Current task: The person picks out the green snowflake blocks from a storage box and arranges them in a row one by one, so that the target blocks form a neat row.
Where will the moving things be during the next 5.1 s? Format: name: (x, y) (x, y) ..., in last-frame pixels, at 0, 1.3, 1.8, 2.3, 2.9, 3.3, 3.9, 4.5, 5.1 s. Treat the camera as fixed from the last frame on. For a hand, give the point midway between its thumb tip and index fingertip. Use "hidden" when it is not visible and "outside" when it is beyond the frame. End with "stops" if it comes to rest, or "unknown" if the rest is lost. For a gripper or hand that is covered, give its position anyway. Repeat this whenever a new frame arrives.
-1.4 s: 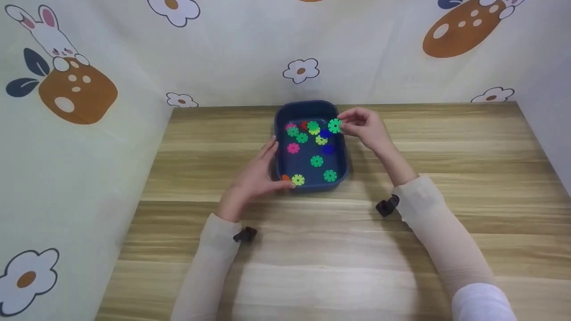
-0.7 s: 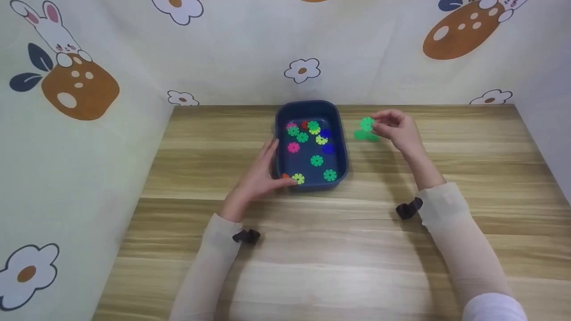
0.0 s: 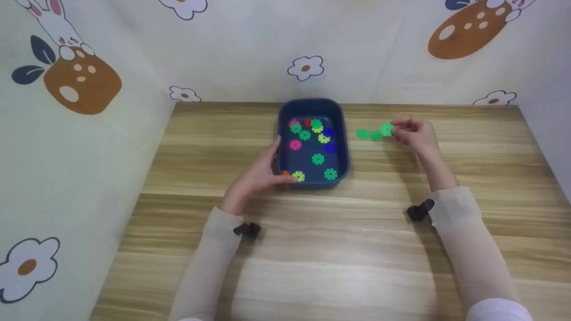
right hand: (387, 131) (390, 136) (392, 134) (385, 132) (371, 131) (357, 130) (338, 133) (312, 141) (301, 149)

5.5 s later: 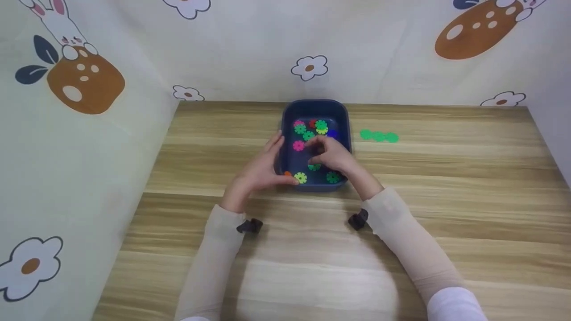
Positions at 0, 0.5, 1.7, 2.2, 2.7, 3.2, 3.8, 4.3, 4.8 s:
green snowflake block: (314, 166) (306, 168) (302, 167) (301, 160) (301, 152) (302, 145) (324, 132) (352, 125) (374, 124)
right hand: (303, 157) (304, 167) (301, 166) (300, 158) (301, 150) (304, 143) (328, 131) (354, 125) (376, 125)

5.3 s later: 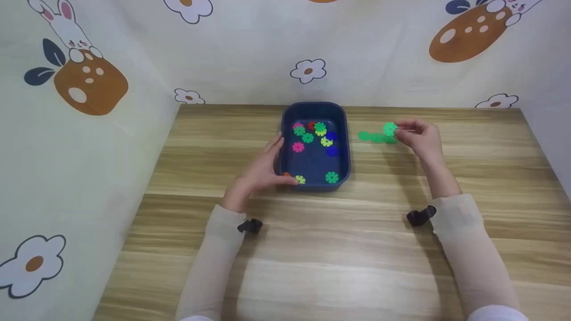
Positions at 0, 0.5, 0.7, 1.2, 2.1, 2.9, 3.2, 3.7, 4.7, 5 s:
green snowflake block: (390, 129) (398, 132) (400, 133) (402, 136) stops
right hand: (391, 130) (400, 134) (402, 135) (405, 137) (406, 137) (395, 130) (384, 130) (358, 135) (303, 170) (304, 180)

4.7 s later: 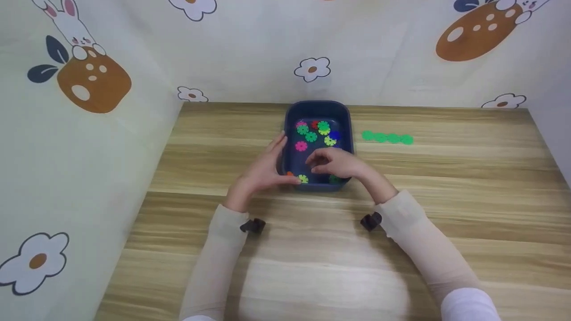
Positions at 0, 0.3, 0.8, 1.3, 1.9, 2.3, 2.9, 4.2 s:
green snowflake block: (335, 179) (329, 182) (322, 182) (316, 182) (318, 180) (316, 173) (325, 156) (416, 128)
right hand: (306, 170) (307, 180) (309, 184) (311, 184) (306, 176) (309, 170) (321, 151) (416, 128)

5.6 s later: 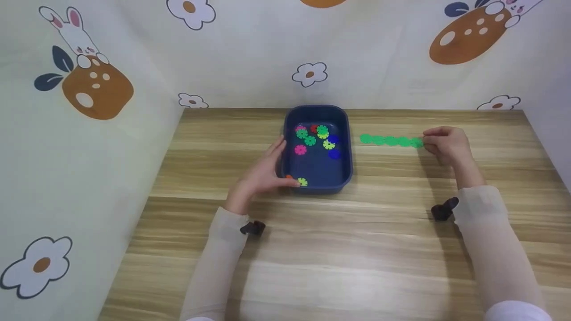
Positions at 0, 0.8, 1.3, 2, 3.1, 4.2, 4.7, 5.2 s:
green snowflake block: (310, 141) (310, 141) (310, 141) (310, 141) (306, 151) (305, 154) (302, 149) (313, 137)
pink snowflake block: (300, 150) (300, 150) (300, 150) (300, 150) (297, 157) (297, 162) stops
right hand: (418, 139) (390, 126) (362, 125) (320, 131) (304, 147) (301, 155) (299, 150) (313, 136)

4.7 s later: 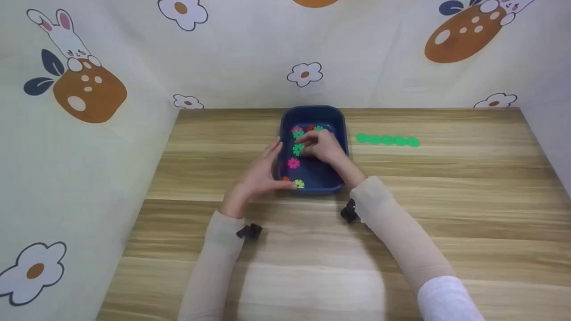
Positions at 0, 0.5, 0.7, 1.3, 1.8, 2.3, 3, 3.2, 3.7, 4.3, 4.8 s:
green snowflake block: (298, 150) (309, 138) (322, 132) (384, 122) (418, 128) (431, 138) (428, 142) stops
right hand: (295, 150) (309, 137) (323, 129) (384, 122) (418, 128) (429, 138) (427, 142) (426, 142) (429, 140) (427, 135) (420, 131)

